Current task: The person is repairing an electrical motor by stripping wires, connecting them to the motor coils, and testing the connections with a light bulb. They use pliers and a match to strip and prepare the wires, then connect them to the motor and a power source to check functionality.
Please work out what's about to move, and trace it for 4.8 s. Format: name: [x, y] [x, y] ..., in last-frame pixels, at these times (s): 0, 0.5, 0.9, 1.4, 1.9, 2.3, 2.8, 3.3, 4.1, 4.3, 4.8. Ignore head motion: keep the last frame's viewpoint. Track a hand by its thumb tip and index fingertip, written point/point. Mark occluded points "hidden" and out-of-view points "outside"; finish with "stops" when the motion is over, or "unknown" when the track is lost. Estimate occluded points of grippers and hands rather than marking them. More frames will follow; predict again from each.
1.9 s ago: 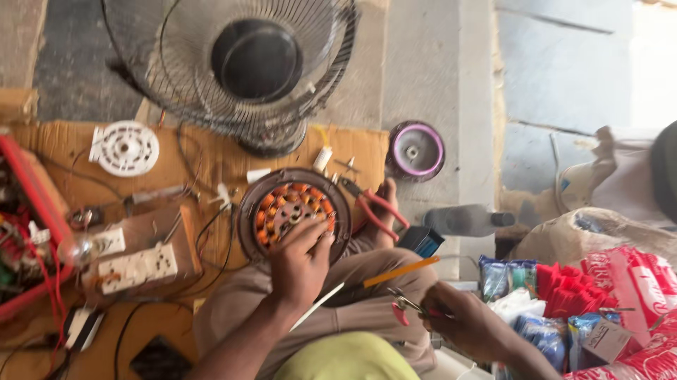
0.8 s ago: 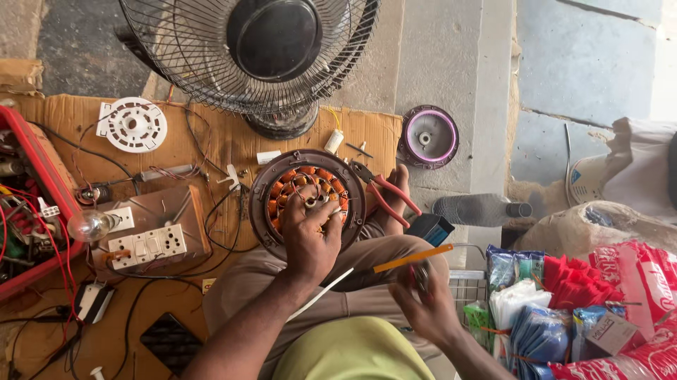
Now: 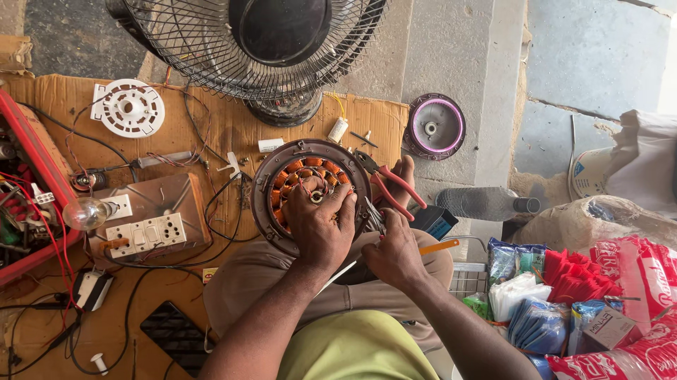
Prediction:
wire stripper with red grips: [376, 218] [371, 214] [367, 211] [364, 210] [364, 210] [365, 214] [364, 213] [366, 214] [368, 213] [368, 208] [417, 200]
right hand: [369, 246]/[383, 208] [371, 240]/[378, 188] [364, 234]/[373, 182] [366, 229]/[375, 180] [366, 222]/[370, 199] [359, 251]/[374, 203] [356, 250]/[375, 204] [359, 241]/[374, 210] [359, 241]/[375, 189] [359, 238]/[380, 183] [388, 213]/[392, 206]

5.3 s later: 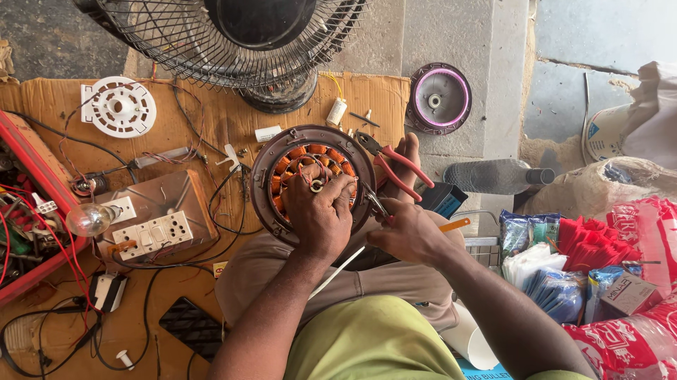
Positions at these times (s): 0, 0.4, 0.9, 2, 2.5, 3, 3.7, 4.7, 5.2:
right hand: [370, 240]/[378, 220] [367, 239]/[374, 214] [373, 236]/[376, 208] [374, 243]/[380, 224] [370, 252]/[377, 228] [370, 249]/[378, 223] [371, 241]/[376, 205] [371, 240]/[373, 210] [373, 242]/[387, 188]

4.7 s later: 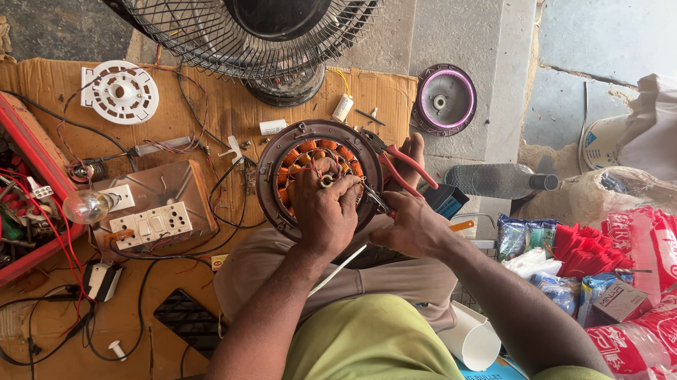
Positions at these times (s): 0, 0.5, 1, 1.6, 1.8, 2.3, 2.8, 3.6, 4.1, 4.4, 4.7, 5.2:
wire stripper with red grips: [381, 202] [384, 201] [378, 197] [380, 196] [402, 191] [458, 244] [431, 292] [422, 291] stops
round fan motor with copper coils: [319, 179] [319, 179] [319, 179] [319, 180] [319, 178] [322, 177] [318, 185] [389, 106] [430, 121] [373, 164] [350, 240] [316, 201]
left hand: [360, 186]/[356, 181] [359, 184]/[356, 176] [360, 186]/[356, 179] [360, 186]/[356, 180] [361, 186]/[357, 182] [366, 204]/[362, 181] [247, 204]/[234, 186] [339, 97]/[347, 93] [395, 104]/[378, 109] [330, 160]/[334, 136] [275, 243]/[264, 188] [259, 190]/[246, 170]
right hand: [377, 237]/[380, 207] [378, 239]/[394, 185] [377, 234]/[390, 178] [385, 212]/[389, 196] [381, 214]/[391, 178] [463, 274]/[441, 237] [438, 283]/[431, 260] [437, 167]/[427, 156] [455, 143]/[438, 133] [423, 167]/[406, 163] [421, 238]/[413, 209] [364, 232]/[367, 213]

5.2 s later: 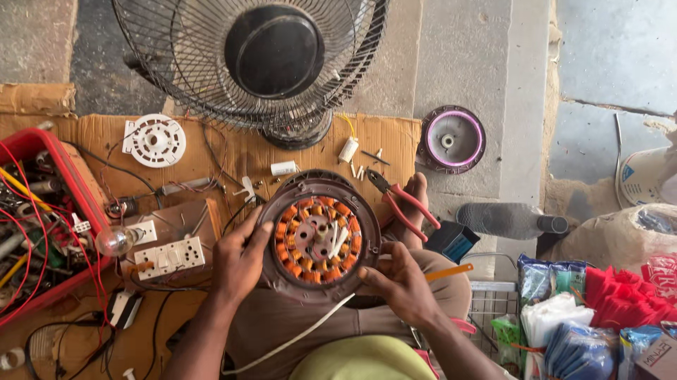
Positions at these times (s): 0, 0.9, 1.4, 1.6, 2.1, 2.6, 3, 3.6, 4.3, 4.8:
round fan motor with copper coils: [319, 237] [316, 229] [313, 225] [312, 229] stops
left hand: [268, 225]/[259, 206] [334, 261]/[325, 248] [344, 247]/[338, 237] [343, 251]/[336, 238] [339, 254]/[335, 244] stops
right hand: [365, 268]/[370, 249] [361, 243]/[365, 227] [396, 259]/[394, 259] [435, 230]/[436, 211] [363, 254]/[354, 232] [358, 257]/[360, 241] [355, 257]/[357, 244] [355, 255]/[352, 242] [358, 247]/[361, 241] [367, 248]/[359, 239]

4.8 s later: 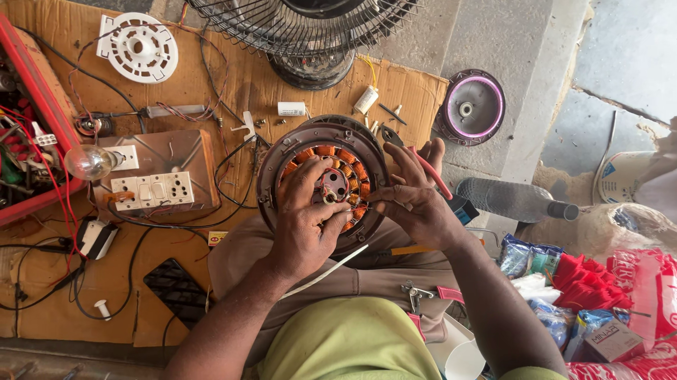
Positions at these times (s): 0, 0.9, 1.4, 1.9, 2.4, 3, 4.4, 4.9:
right hand: [378, 210]/[369, 199] [363, 215]/[361, 202] [359, 214]/[359, 203] [355, 216]/[356, 200] [353, 215]/[353, 204] stops

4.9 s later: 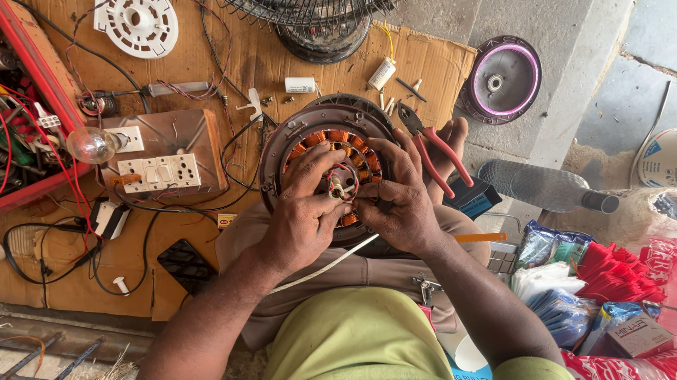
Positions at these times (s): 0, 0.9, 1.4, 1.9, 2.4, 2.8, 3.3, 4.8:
wire stripper with red grips: [428, 290] [428, 290] [428, 290] [428, 290] [428, 290] [428, 290] [428, 290] [441, 283]
round fan motor with copper coils: [329, 172] [322, 178] [325, 180] [332, 181] [343, 176] [342, 176] [342, 179] [345, 168]
right hand: [358, 209]/[356, 196] [353, 218]/[354, 210] [353, 221]/[351, 217] [359, 219]/[358, 195] [356, 201]/[358, 185] [405, 190]/[404, 173] [379, 206]/[374, 190] [484, 279]/[483, 270]

